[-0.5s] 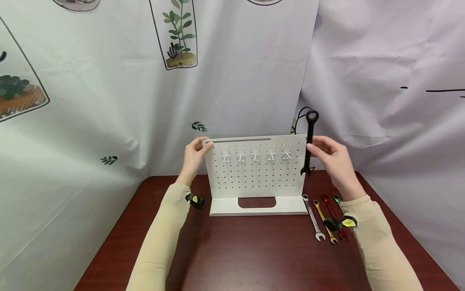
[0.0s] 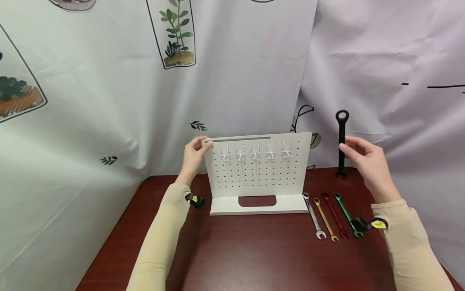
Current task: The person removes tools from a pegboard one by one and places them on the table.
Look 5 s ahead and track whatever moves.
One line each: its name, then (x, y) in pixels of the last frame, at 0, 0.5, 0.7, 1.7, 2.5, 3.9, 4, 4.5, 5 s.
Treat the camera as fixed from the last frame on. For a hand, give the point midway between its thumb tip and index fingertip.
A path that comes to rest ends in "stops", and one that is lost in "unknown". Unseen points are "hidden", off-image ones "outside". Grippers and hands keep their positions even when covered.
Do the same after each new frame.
black wrench: (341, 144) (359, 159) (361, 166) (365, 200) (364, 216) (366, 221) stops
right hand: (340, 143) (358, 155) (359, 162) (365, 196) (364, 212) unknown

